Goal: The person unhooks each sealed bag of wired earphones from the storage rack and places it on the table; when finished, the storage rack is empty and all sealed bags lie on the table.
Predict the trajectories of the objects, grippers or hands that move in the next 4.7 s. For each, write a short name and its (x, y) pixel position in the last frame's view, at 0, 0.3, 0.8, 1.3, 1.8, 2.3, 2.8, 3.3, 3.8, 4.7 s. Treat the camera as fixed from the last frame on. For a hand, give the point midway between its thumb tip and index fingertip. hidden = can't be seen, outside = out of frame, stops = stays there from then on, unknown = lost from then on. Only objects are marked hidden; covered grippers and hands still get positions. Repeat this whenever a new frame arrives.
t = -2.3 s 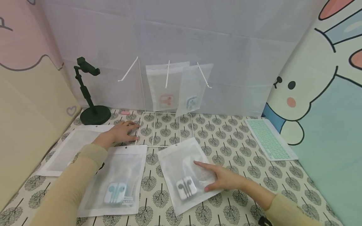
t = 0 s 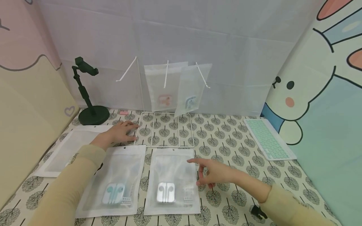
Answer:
sealed bag of blue earphones: (192, 89) (192, 89) (192, 89) (192, 89) (198, 84) (204, 81) (197, 85) stops
right hand: (190, 173) (185, 156) (171, 125) (167, 105) (175, 95) (180, 92) (181, 89) (178, 88) (171, 88) (169, 70)

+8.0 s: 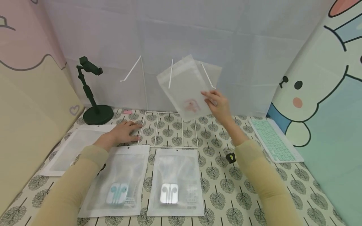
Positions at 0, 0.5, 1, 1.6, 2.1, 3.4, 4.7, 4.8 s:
sealed bag of pink earphones: (186, 88) (189, 87) (191, 89) (193, 92) (195, 94) (198, 100) (225, 103) (235, 102)
right hand: (202, 96) (205, 99) (208, 101) (210, 108) (214, 107) (219, 111) (256, 118) (262, 118)

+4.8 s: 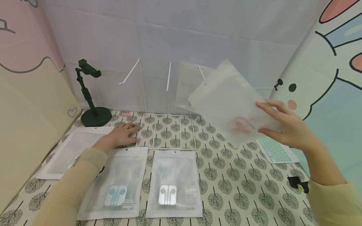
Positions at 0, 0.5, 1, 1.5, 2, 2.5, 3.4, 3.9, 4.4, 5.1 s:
sealed bag of pink earphones: (231, 104) (254, 111) (261, 129) (249, 148) (236, 161) (227, 171) (229, 176) (225, 180) stops
right hand: (257, 119) (281, 128) (284, 143) (268, 156) (253, 167) (242, 173) (241, 173) (237, 180) (235, 179) (233, 134)

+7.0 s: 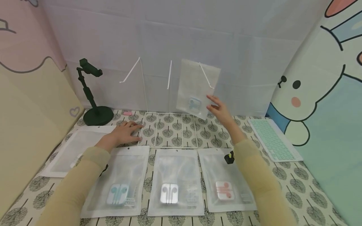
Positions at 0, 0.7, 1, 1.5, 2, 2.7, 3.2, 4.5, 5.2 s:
sealed bag of blue earphones: (197, 89) (205, 96) (206, 97) (209, 100) (213, 106) (223, 116) (227, 115) (245, 109) (222, 116)
right hand: (206, 101) (217, 101) (219, 103) (224, 106) (231, 110) (245, 119) (252, 119) (263, 113) (234, 116)

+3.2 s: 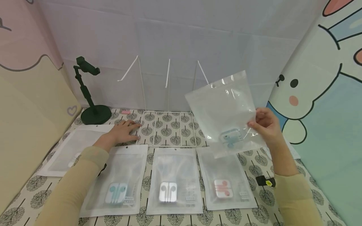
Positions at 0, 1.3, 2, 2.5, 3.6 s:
sealed bag of blue earphones: (225, 114) (244, 108) (220, 115) (215, 118) (216, 131)
right hand: (250, 118) (261, 112) (233, 115) (227, 120) (224, 132)

